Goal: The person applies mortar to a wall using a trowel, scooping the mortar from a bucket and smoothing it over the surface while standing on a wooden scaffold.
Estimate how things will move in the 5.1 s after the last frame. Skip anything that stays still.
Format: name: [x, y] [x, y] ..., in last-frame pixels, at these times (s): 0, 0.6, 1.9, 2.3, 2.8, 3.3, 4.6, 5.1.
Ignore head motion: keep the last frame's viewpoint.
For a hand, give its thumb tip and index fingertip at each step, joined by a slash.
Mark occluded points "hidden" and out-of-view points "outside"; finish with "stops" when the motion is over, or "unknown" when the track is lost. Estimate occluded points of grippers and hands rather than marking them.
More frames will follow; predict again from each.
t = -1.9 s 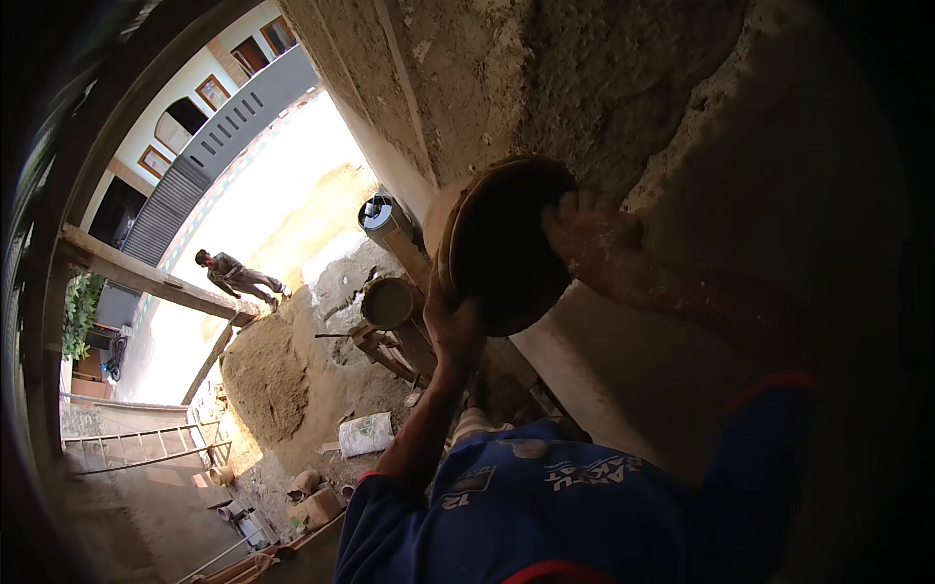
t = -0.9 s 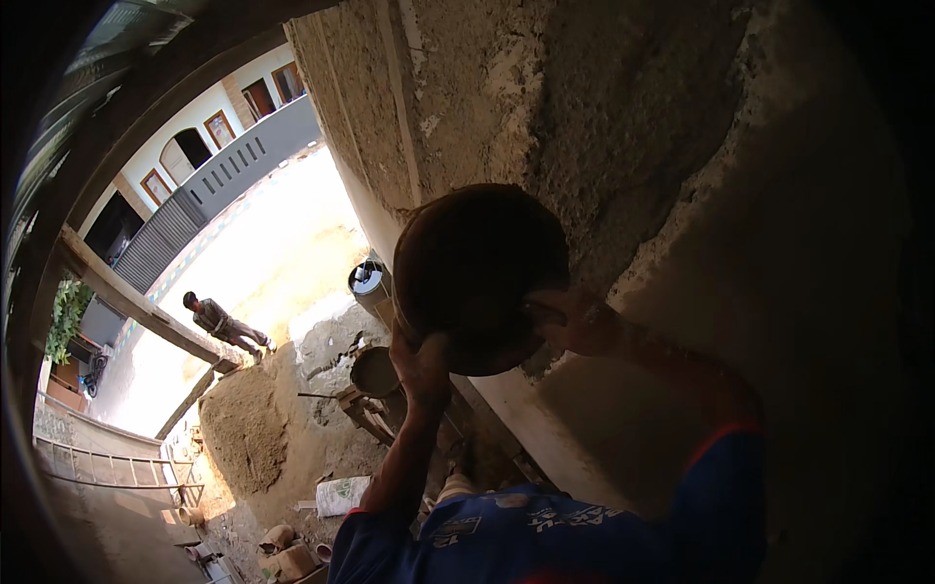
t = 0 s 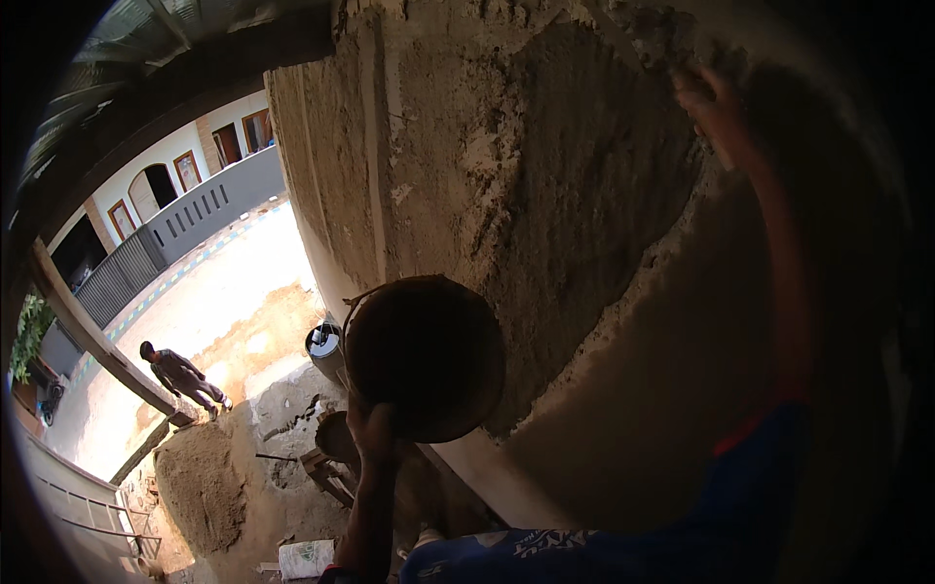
mortar-stained reddish bucket: [424, 358] [445, 358] [460, 364] [445, 368] [456, 358] [446, 359] [455, 359] [456, 359]
wooden-handled trowel: [643, 55] [492, 400] hidden hidden hidden hidden hidden hidden
left hand: [380, 410]/[363, 372] [422, 413]/[402, 384] [421, 406]/[408, 373] [418, 411]/[403, 379] [433, 407]/[414, 376] [433, 406]/[409, 379] [436, 413]/[416, 394] [439, 416]/[407, 385]
right hand: [662, 103]/[673, 77] [481, 404]/[472, 392] [501, 387]/[479, 369] [498, 382]/[486, 360] [513, 385]/[500, 371] [503, 397]/[500, 387] [523, 369]/[519, 353] [511, 390]/[504, 380]

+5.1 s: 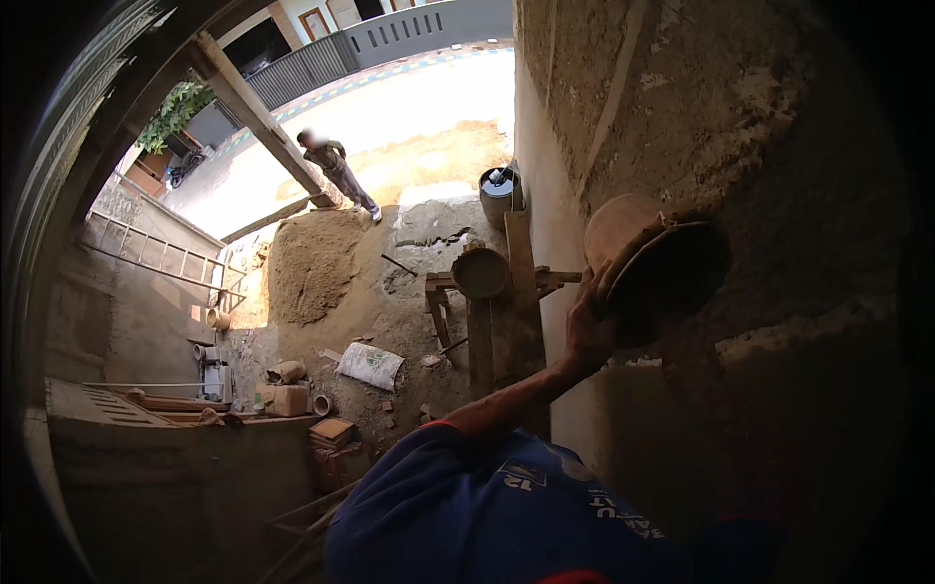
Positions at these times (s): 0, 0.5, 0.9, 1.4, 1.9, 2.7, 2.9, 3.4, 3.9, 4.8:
mortar-stained reddish bucket: [657, 267] [640, 265] [625, 260] [629, 278] [642, 252] [547, 255] [572, 269] [581, 253] [580, 239] [589, 246]
wooden-handled trowel: hidden hidden hidden hidden [663, 303] outside hidden [695, 298] [581, 277] hidden
left hand: [608, 312]/[598, 262] [594, 317]/[585, 264] [584, 301]/[573, 263] [577, 310]/[571, 264] [588, 289]/[585, 253] [504, 290]/[497, 255] [523, 313]/[519, 272] [538, 295]/[528, 263] [524, 283]/[517, 247] [530, 275]/[529, 241]
right hand: [682, 332]/[683, 317] [730, 315]/[727, 295] [701, 292]/[697, 274] [670, 330]/[664, 306] [663, 319]/[667, 291] [843, 110]/[805, 44] unknown

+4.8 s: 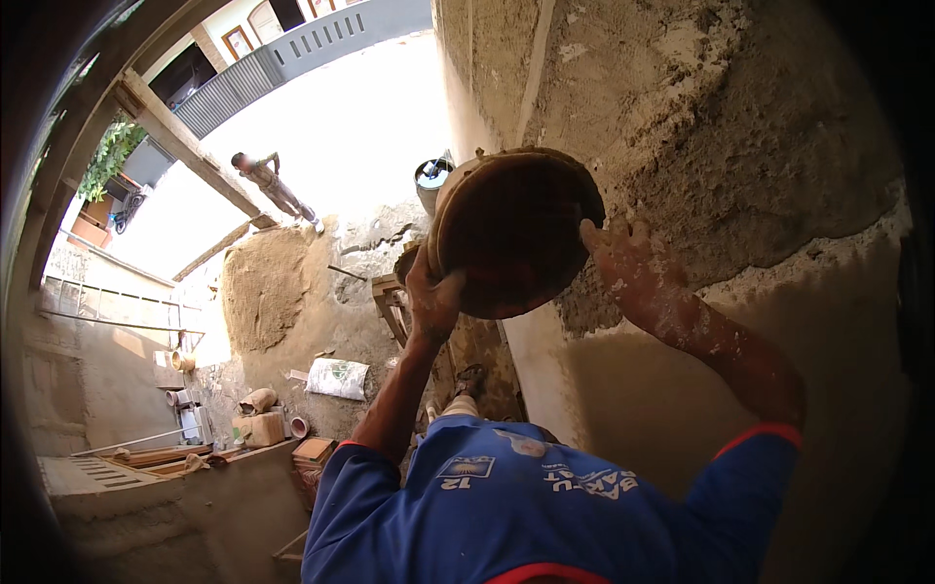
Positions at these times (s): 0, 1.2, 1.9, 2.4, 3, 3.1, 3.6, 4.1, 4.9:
mortar-stained reddish bucket: [516, 232] [487, 224] [408, 275] [411, 270] [376, 421] [386, 445] [312, 391] [312, 314] [312, 314]
wooden-handled trowel: hidden [523, 294] [528, 240] [792, 73] [657, 249] [639, 268] [574, 328] [568, 325] [556, 321]
left hand: [459, 270]/[453, 236] [440, 283]/[424, 260] [392, 303]/[379, 285] [386, 305]/[377, 291] [374, 439]/[378, 441] [391, 457]/[396, 460] [292, 414]/[305, 418] [420, 431]/[411, 429] [387, 288]/[380, 290]
right hand: [607, 261]/[592, 230] [524, 311]/[518, 287] [642, 302]/[639, 232] [780, 151]/[788, 127] [595, 434]/[599, 429] [603, 438]/[606, 434] [593, 338]/[594, 332] [585, 430]/[588, 435] [568, 335]/[570, 338]

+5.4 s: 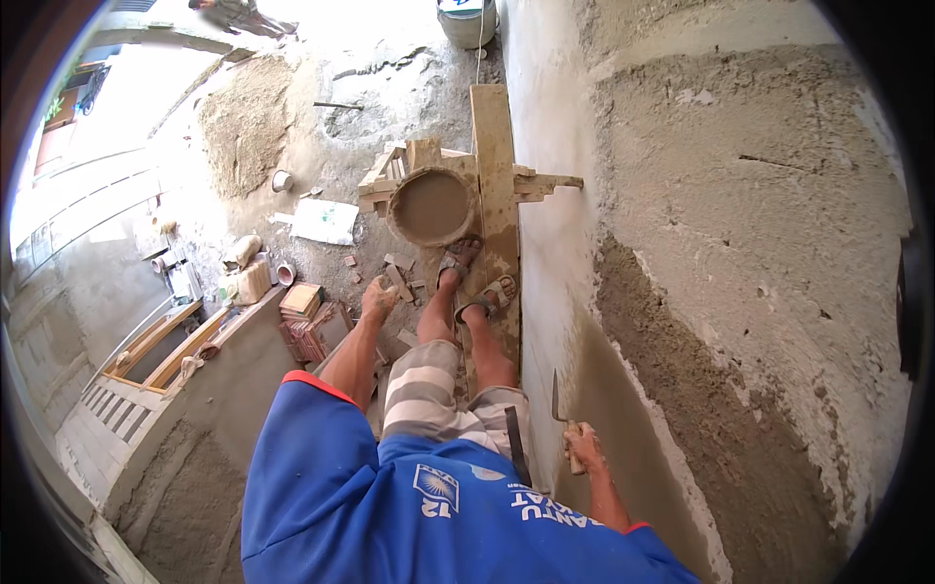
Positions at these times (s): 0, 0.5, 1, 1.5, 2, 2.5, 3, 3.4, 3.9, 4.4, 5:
wooden-handled trowel: [561, 415] [543, 435] [543, 419] [556, 349] [544, 169] [527, 166] [522, 155] [497, 182] [563, 241] [494, 188] [497, 206]
mortar bucket with wire handle: [432, 207] [425, 203] [448, 199] [484, 191] stops
left hand: [396, 288]/[378, 274] [386, 211]/[381, 220] [447, 202]/[441, 216] [483, 220]/[477, 219] [473, 245]/[474, 227] [489, 313]/[489, 287] [469, 264]/[462, 253] [459, 251]/[447, 247] [485, 159]/[470, 150] [480, 290]/[476, 278] [515, 330]/[511, 319]
right hand: [566, 435]/[571, 431] [543, 457]/[545, 459] [540, 448]/[541, 448] [555, 379]/[559, 372] [547, 196]/[552, 187] [542, 197]/[542, 184] [550, 180]/[542, 167] [519, 213]/[521, 208] [575, 270]/[579, 254] [499, 213]/[500, 209] [498, 228]/[500, 222]

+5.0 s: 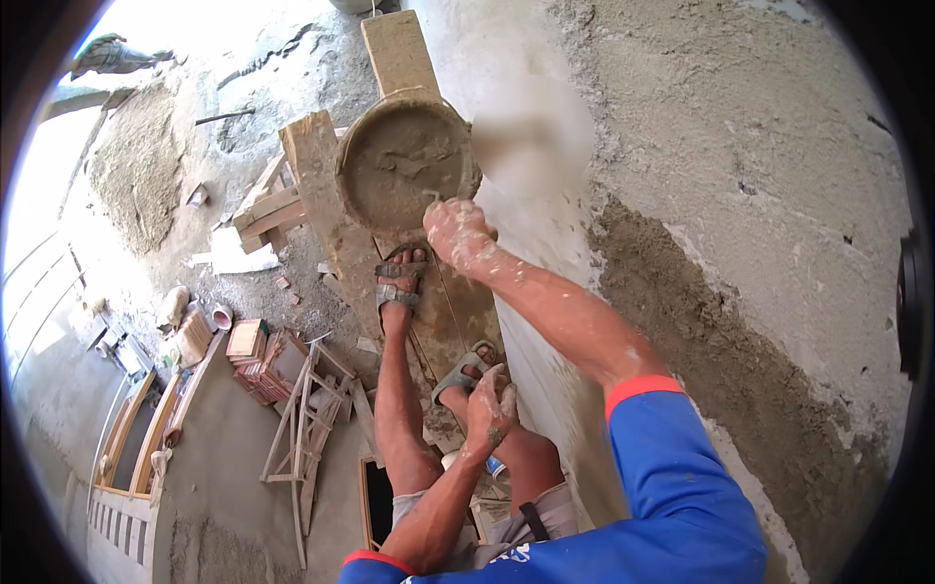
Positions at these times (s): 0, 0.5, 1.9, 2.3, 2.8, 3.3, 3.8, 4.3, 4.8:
wooden-handled trowel: [434, 197] [494, 199] [475, 296] [735, 268] [478, 173] [417, 180] [420, 186] [689, 219] [472, 169]
left hand: [514, 386]/[502, 367] [530, 395]/[515, 375] [506, 426]/[505, 393] [491, 422]/[492, 389] [529, 410]/[524, 384] [528, 404]/[517, 374] [529, 402]/[521, 373] [498, 399]/[496, 363] [527, 404]/[520, 376]
right hand: [444, 232]/[445, 221] [509, 210]/[518, 198] [529, 335]/[536, 301] [718, 320]/[729, 300] [517, 198]/[509, 180] [450, 212]/[452, 193] [466, 228]/[469, 200] [682, 219]/[682, 209] [523, 200]/[512, 179]

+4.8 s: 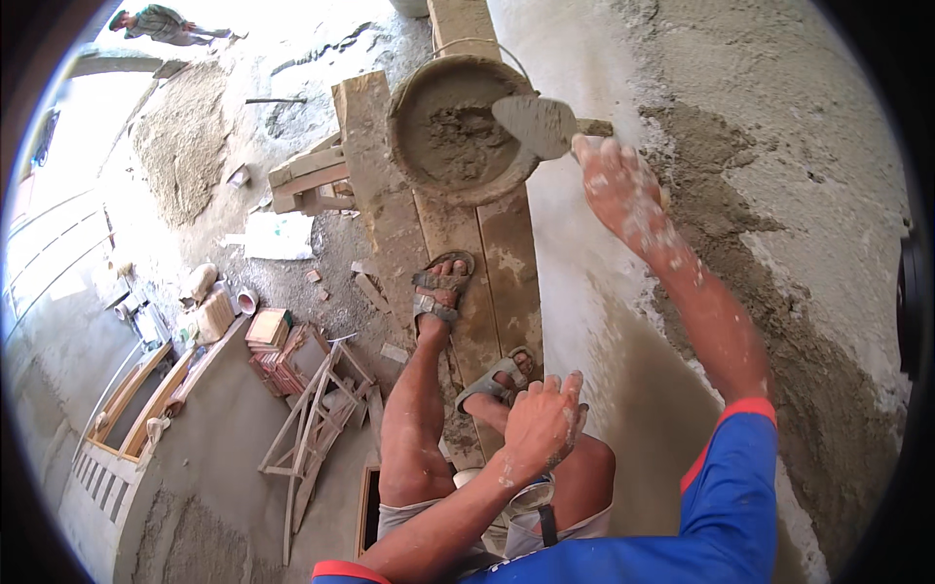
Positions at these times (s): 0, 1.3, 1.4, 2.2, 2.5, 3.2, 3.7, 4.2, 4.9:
wooden-handled trowel: [541, 127] [622, 279] [636, 248] [503, 149] [463, 146] [460, 177] [711, 302] [611, 254] [460, 132]
left hand: [578, 411]/[572, 376] [568, 400]/[571, 360] [570, 397]/[573, 356] [575, 409]/[569, 374] [583, 402]/[573, 365] [570, 400]/[565, 375] [565, 409]/[575, 379] [577, 407]/[572, 380] [571, 412]/[562, 378]
right hand: [594, 167]/[584, 142] [681, 327]/[683, 295] [696, 311]/[694, 285] [531, 173]/[530, 165] [490, 178]/[493, 169] [530, 234]/[541, 196] [734, 368]/[737, 346] [661, 306]/[665, 281] [492, 173]/[496, 158]

